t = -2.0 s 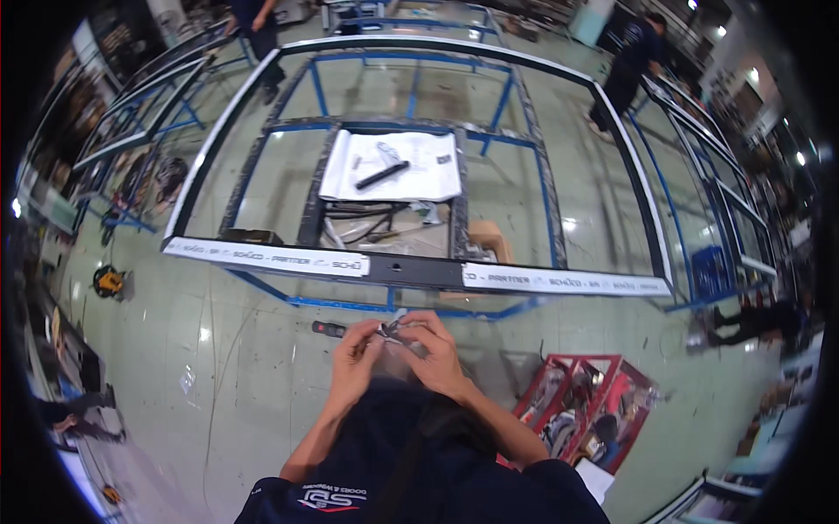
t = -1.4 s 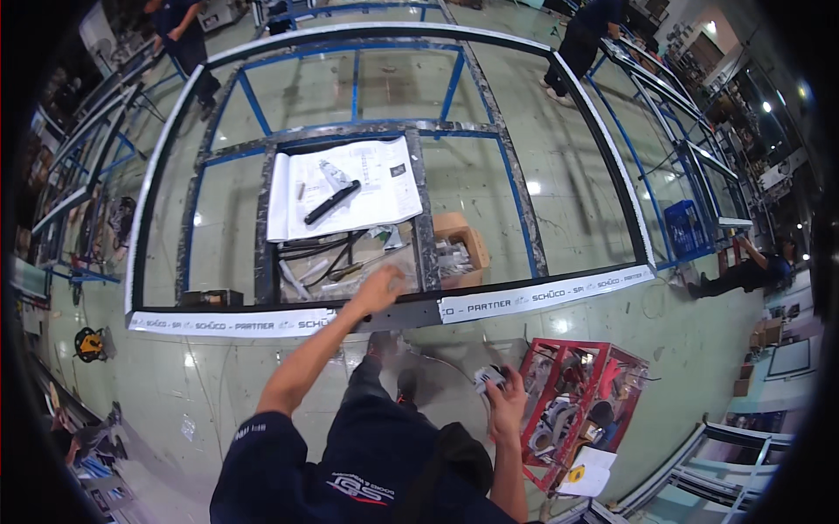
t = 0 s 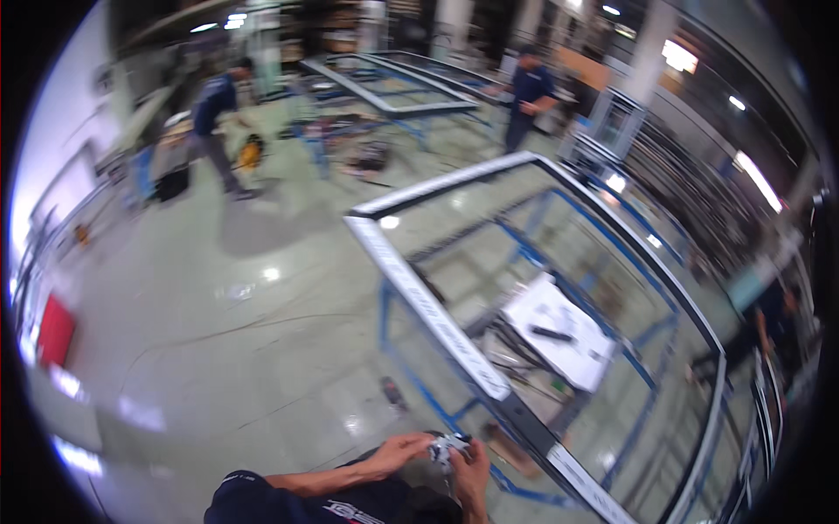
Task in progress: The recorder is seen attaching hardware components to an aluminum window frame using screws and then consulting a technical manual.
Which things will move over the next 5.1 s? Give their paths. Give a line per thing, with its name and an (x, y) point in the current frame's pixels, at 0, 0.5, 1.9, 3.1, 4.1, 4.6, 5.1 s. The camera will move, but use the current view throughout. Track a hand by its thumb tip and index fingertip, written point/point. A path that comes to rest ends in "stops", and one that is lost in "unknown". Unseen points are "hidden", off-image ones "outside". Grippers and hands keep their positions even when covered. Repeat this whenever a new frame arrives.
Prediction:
crumpled white and black protective tape: (446, 448) (263, 439) (88, 309) hidden hidden hidden hidden
left hand: (425, 439)/(433, 440) (263, 440)/(265, 435) (83, 316)/(89, 316) (69, 357)/(69, 354) (130, 324)/(132, 323) (145, 352)/(149, 354) (128, 315)/(131, 321)
right hand: (450, 450)/(460, 440) (261, 444)/(260, 431) (85, 312)/(87, 311) unknown

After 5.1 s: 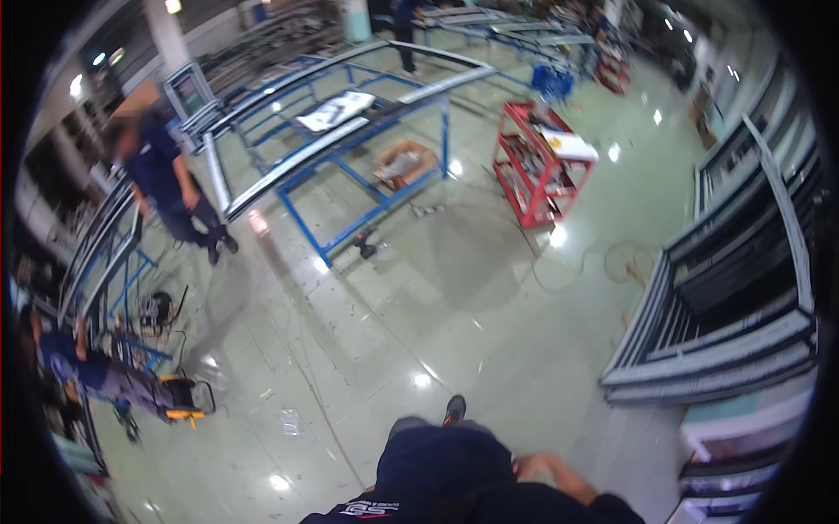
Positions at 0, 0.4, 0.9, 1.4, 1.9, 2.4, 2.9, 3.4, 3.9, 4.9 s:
clear plastic drink cup with straw: (540, 110) (540, 110) (540, 110) (540, 110) (540, 110) (547, 104) (506, 71) (504, 43) (493, 48) (499, 53)
left hand: (358, 493)/(366, 490) (409, 400)/(418, 405) (453, 253)/(451, 252) (453, 216)/(453, 214) (486, 150)/(485, 157) (475, 149)/(475, 153) (513, 59)/(505, 53) (522, 32)/(521, 31) (510, 36)/(510, 35) (516, 39)/(515, 38)
right hand: (522, 485)/(511, 484) (502, 365)/(506, 357) (505, 278)/(515, 293) (525, 184)/(527, 182) (547, 116)/(559, 113) (541, 105)/(551, 100) (509, 70)/(501, 59) (511, 47)/(504, 40) (501, 51)/(496, 44) (507, 56)/(502, 48)

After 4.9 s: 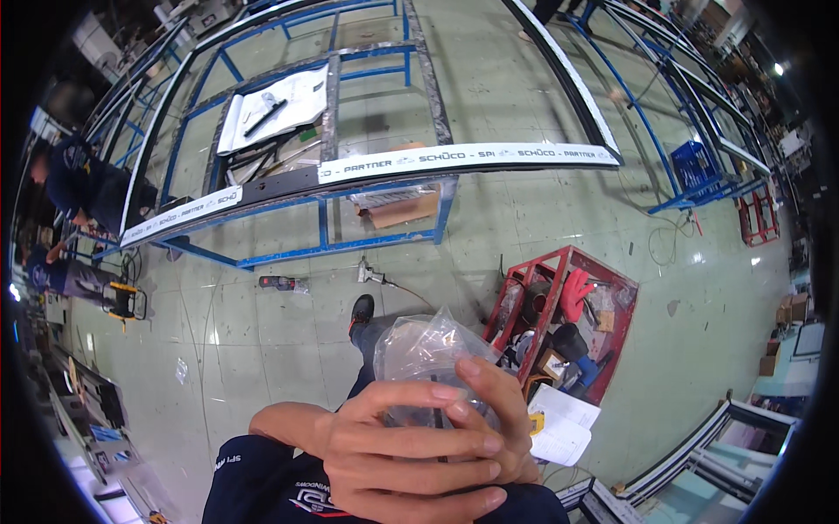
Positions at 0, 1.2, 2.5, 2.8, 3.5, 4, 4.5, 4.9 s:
clear plastic drink cup with straw: (430, 373) (607, 347) stops
white stapled paper manual: (561, 424) (561, 424) (547, 423) (553, 426) (538, 329) (485, 311) (470, 293) (428, 317)
left hand: (467, 514)/(488, 497) (318, 349)/(317, 340) (356, 333)/(360, 325) (360, 341)/(362, 334) (494, 323)/(498, 316) (473, 307)/(482, 311) (432, 284)/(473, 261) (323, 228)/(370, 214)
right hand: (431, 423)/(436, 398) (590, 353)/(618, 369) (523, 444)/(520, 456) (531, 450)/(531, 446) (532, 386)/(540, 372) (487, 376)/(495, 361) (503, 343)/(493, 334) (503, 367)/(493, 335)

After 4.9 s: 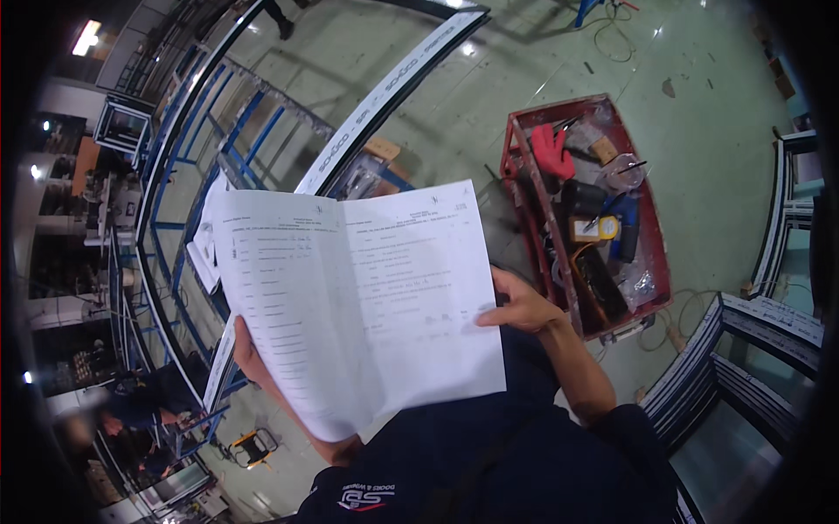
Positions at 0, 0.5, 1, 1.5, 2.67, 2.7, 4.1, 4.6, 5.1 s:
white stapled paper manual: (361, 308) (431, 262) (457, 226) (432, 238) (477, 257) (483, 260) (495, 236) (494, 235) (495, 242)
left hand: (244, 306)/(270, 267) (424, 292)/(420, 283) (465, 277)/(468, 268) (351, 258)/(373, 255) (429, 294)/(398, 257) (438, 298)/(408, 257) (545, 347)/(551, 310) (544, 346)/(552, 309) (546, 354)/(559, 310)
right hand: (492, 292)/(465, 267) (467, 293)/(449, 262) (488, 313)/(486, 245) (524, 252)/(510, 252) (514, 279)/(518, 275) (513, 279)/(516, 276) (528, 269)/(516, 262) (512, 243)/(502, 235) (509, 243)/(499, 232)

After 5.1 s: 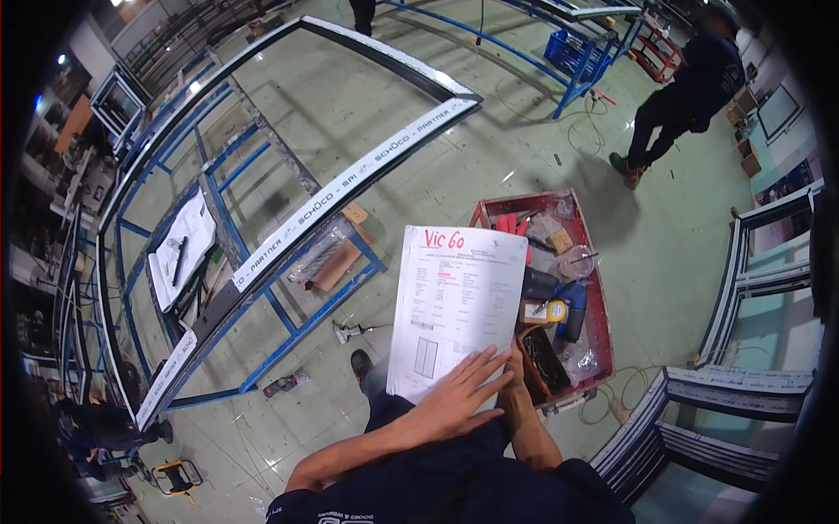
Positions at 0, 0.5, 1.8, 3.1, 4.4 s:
white stapled paper manual: (456, 312) (460, 311) (426, 327) (425, 325) (431, 418)
left hand: (499, 411)/(512, 372) (502, 381)/(483, 322) (339, 316)/(342, 314) (366, 362)/(360, 316) (415, 420)/(431, 388)
right hand: (469, 313)/(460, 303) (479, 330)/(473, 321) (514, 326)/(503, 334) (459, 333)/(474, 327) (374, 455)/(381, 451)

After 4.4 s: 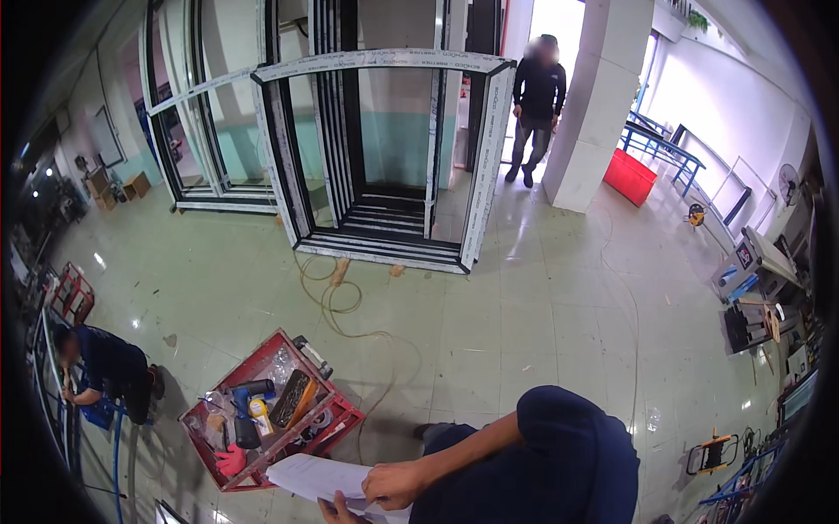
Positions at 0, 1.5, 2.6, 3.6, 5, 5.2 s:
white stapled paper manual: (328, 482) outside outside outside outside outside
left hand: (337, 491)/(322, 487) outside outside outside outside outside
right hand: (385, 503)/(380, 499) (510, 494)/(479, 505) outside outside outside outside

